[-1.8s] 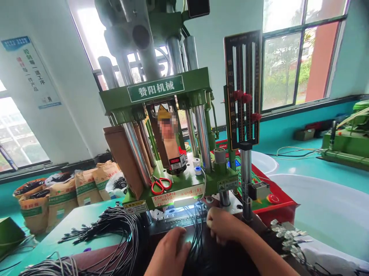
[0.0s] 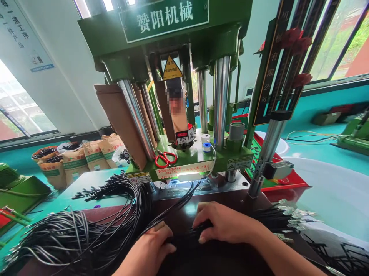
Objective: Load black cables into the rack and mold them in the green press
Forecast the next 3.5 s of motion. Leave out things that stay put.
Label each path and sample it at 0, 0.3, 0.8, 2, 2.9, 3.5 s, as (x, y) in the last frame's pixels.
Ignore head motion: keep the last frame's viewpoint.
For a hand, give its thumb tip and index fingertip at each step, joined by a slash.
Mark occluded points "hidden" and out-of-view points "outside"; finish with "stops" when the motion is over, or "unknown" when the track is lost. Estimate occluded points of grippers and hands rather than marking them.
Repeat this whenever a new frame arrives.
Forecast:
large bundle of black cables with white connectors: (213, 230) (213, 231) (211, 229) (210, 230) (209, 230) (223, 224)
left hand: (168, 244)/(172, 242) (166, 237)/(170, 239) (169, 240)/(175, 234) (168, 237)/(168, 233) (169, 236)/(173, 232) (163, 231)/(166, 222)
right hand: (202, 245)/(193, 229) (198, 240)/(194, 232) (197, 230)/(203, 230) (193, 231)/(205, 233) (190, 235)/(186, 225) (237, 215)/(230, 213)

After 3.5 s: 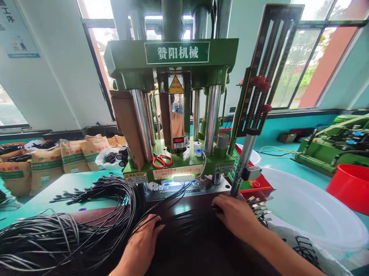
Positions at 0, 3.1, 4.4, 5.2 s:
small bunch of black cables with white connectors: hidden (248, 253) hidden (212, 243)
left hand: (158, 226)/(161, 218) outside unknown
right hand: (222, 210)/(216, 208) (244, 202)/(248, 214) (190, 193)/(190, 192) (242, 225)/(230, 218)

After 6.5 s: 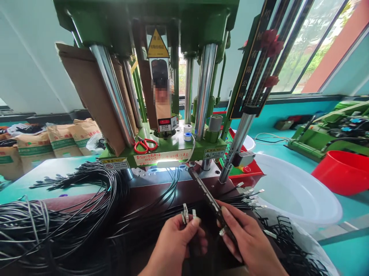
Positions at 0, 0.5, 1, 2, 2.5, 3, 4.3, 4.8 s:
long metal cable rack: (212, 205) (208, 211) (204, 212) (210, 214) (211, 216) (214, 217) (217, 215) (216, 214)
small bunch of black cables with white connectors: (189, 228) (199, 231) (198, 233) (201, 235) (200, 236) (201, 236) (212, 243) (212, 243)
left hand: (205, 220)/(202, 225) (218, 230)/(212, 236) (217, 233)/(212, 242) (214, 227)/(210, 236) (212, 229)/(207, 231) (205, 221)/(198, 220) (209, 216)/(210, 228) (209, 219)/(206, 230)
right hand: (219, 209)/(211, 201) (216, 213)/(206, 208) (213, 218)/(202, 210) (220, 218)/(209, 214) (222, 221)/(210, 215) (225, 221)/(213, 215) (229, 220)/(218, 213) (229, 221)/(217, 212)

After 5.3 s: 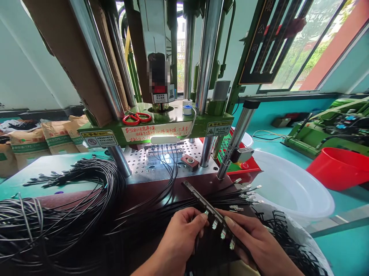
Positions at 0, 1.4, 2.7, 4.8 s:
long metal cable rack: (213, 212) (214, 214) (215, 212) (201, 191)
small bunch of black cables with white connectors: (210, 241) (210, 240) (207, 237) (191, 210)
small bunch of black cables with molded ends: (165, 192) (165, 192) (165, 192) (169, 183)
left hand: (208, 214)/(207, 224) (203, 211)/(199, 213) (189, 200)/(191, 206) (165, 155)/(167, 157)
right hand: (224, 220)/(212, 210) (227, 218)/(213, 211) (226, 217)/(214, 211) (209, 195)/(212, 201)

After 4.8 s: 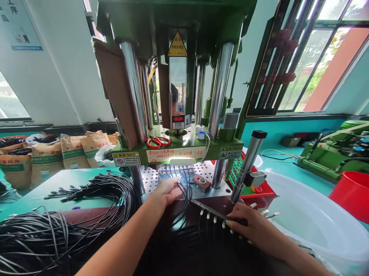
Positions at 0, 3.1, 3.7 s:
small bunch of black cables with molded ends: (184, 203) (123, 194) hidden
left hand: (180, 174)/(182, 176) (130, 186)/(128, 190) (163, 201)/(165, 203)
right hand: (228, 219)/(231, 226) (186, 191)/(189, 190) (258, 231)/(247, 217)

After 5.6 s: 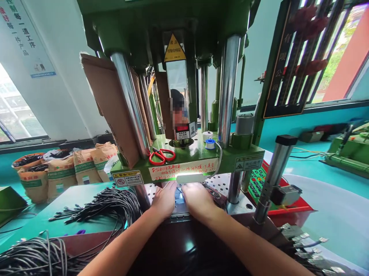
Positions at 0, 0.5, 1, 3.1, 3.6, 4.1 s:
left hand: (173, 194)/(179, 186) (172, 195)/(176, 187) (175, 197)/(181, 184) (180, 201)/(189, 186) (181, 193)/(183, 187) (183, 192)/(183, 183)
right hand: (185, 192)/(184, 193) (173, 190)/(176, 186) (179, 187)/(181, 182) (193, 181)/(196, 178) (195, 185)/(199, 186) (193, 185)/(194, 182)

